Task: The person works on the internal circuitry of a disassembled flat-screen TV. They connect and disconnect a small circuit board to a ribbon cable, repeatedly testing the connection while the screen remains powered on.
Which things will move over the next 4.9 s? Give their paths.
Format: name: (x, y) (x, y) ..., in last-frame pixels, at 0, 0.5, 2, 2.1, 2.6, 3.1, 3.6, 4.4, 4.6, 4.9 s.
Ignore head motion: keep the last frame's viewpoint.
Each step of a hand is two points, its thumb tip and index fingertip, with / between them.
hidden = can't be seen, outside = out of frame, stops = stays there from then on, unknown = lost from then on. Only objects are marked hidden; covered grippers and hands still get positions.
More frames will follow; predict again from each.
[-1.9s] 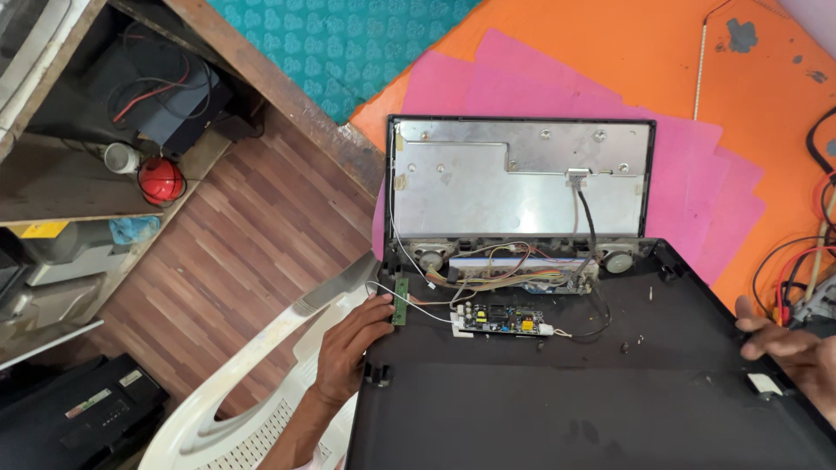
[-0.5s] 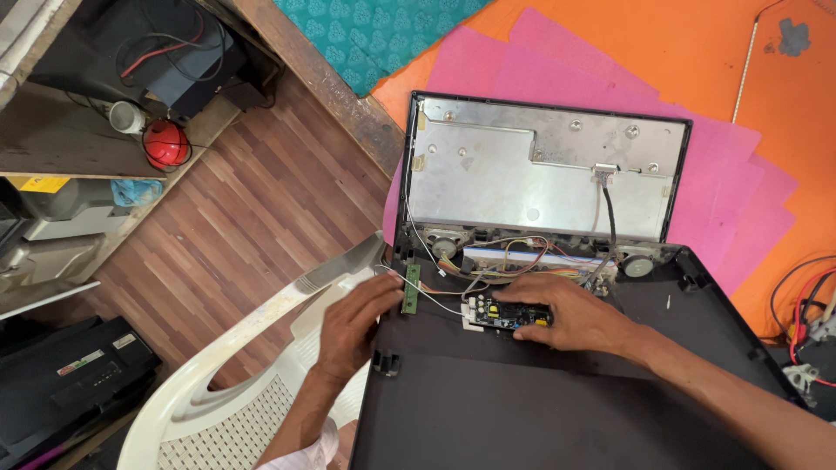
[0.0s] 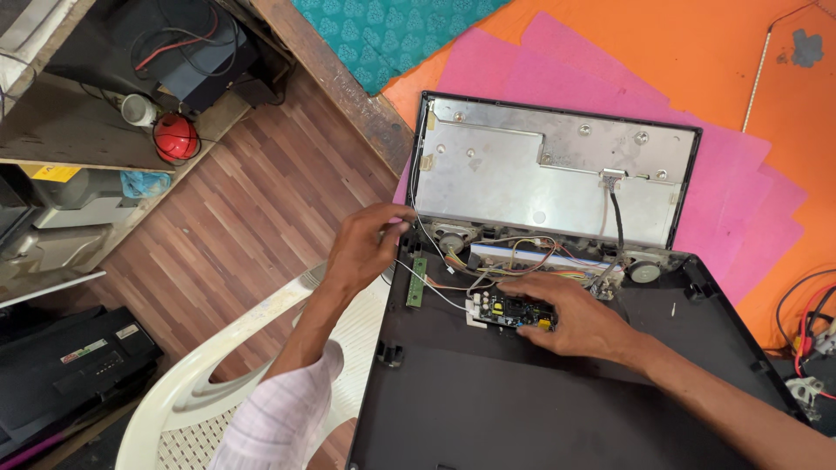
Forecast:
thin white wire with connector: (421, 225) (416, 196) (444, 199) (445, 200) (443, 203) (436, 199) stops
left hand: (400, 230)/(412, 213) (443, 252)/(449, 252) (467, 294)/(472, 290) (466, 297)/(471, 292) (468, 296)/(476, 299) (462, 296)/(468, 299) (467, 294)/(478, 300) (466, 297)/(476, 299) stops

